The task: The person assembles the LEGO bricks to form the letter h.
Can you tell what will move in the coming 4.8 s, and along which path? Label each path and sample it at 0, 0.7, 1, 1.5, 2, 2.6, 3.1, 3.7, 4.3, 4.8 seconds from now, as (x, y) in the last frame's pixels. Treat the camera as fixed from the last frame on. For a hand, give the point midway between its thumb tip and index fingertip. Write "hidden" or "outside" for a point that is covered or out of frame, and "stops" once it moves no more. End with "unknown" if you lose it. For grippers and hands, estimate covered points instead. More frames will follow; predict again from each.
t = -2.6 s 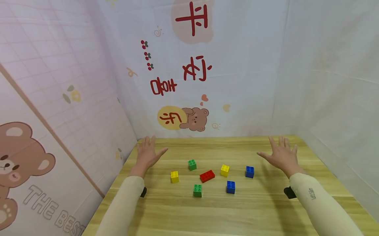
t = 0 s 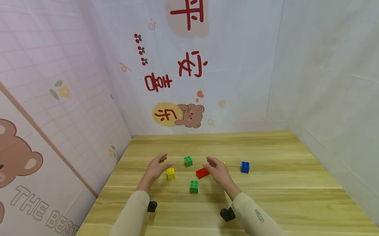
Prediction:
yellow square brick: (171, 174) (171, 174) (171, 174) (171, 174) (171, 173) (171, 174) (171, 174) (171, 174) (172, 171) (179, 170)
left hand: (169, 158) (167, 168) (168, 171) (168, 173) (169, 174) (169, 175) (170, 175) (169, 175) (171, 171) (178, 169)
right hand: (205, 162) (197, 178) (196, 182) (195, 186) (195, 187) (194, 187) (193, 184) stops

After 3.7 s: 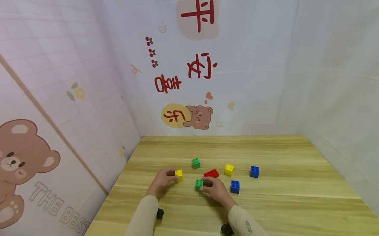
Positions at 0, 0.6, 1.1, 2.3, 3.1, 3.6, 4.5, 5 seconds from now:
yellow square brick: (179, 175) (180, 173) (187, 171) (197, 179) (198, 180) (198, 180) (194, 177) (193, 176)
left hand: (177, 176) (179, 172) (186, 171) (197, 180) (198, 181) (198, 180) (194, 178) (190, 174)
right hand: (200, 187) (200, 186) (200, 186) (199, 186) (199, 187) (200, 186) (202, 185) (203, 178)

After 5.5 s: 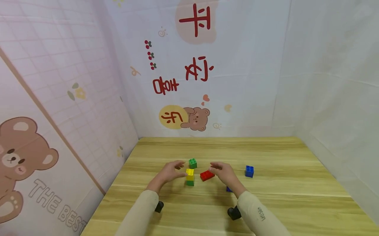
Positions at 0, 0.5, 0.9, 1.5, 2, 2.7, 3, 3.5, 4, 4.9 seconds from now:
blue square brick: (249, 171) (249, 171) (249, 171) (249, 171) (249, 171) (249, 170) (249, 170) (250, 170) (244, 164) (234, 172)
left hand: (187, 169) (191, 163) (197, 159) (218, 160) (227, 177) (230, 184) stops
right hand: (210, 167) (226, 158) (238, 154) (255, 158) (255, 166) (253, 169) (253, 170) (253, 170) (246, 163) (237, 173)

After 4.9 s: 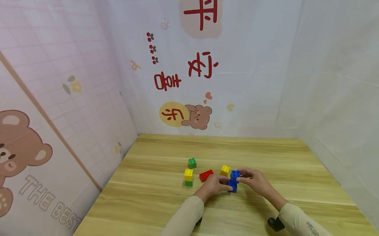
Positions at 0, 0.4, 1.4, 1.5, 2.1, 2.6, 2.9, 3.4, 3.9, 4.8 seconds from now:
left hand: (233, 187) (233, 187) (232, 188) (232, 188) (233, 188) (229, 183) (226, 175) (218, 163) (203, 154) (187, 154)
right hand: (238, 176) (237, 178) (235, 180) (235, 180) (236, 180) (235, 180) (235, 180) (235, 178) (229, 165) (210, 170)

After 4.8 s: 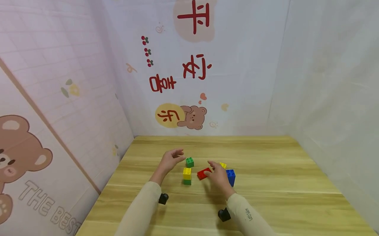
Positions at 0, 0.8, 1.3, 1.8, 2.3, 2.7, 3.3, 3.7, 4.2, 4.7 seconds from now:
yellow square brick: (187, 174) (187, 174) (187, 174) (187, 174) (187, 173) (187, 173) (191, 172) (198, 173) (208, 174) (215, 174)
green square brick: (187, 182) (187, 182) (187, 182) (187, 182) (188, 182) (187, 181) (192, 180) (198, 181) (208, 183) (215, 183)
red rectangular brick: (204, 174) (204, 173) (203, 175) (201, 175) (200, 172) (200, 167) (206, 156) (219, 153) (226, 157) (228, 160)
left hand: (184, 154) (179, 166) (179, 168) (180, 169) (186, 171) (187, 172) (191, 173) (198, 173) (208, 175) (215, 175)
right hand: (207, 168) (207, 172) (206, 176) (205, 180) (204, 177) (203, 171) (211, 160) (225, 156) (232, 159) (233, 161)

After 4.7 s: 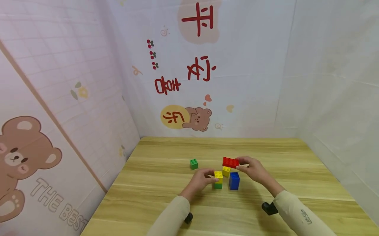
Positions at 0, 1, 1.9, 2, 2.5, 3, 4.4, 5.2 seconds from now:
red rectangular brick: (231, 163) (230, 170) (228, 172) stops
right hand: (237, 164) (236, 170) (233, 173) stops

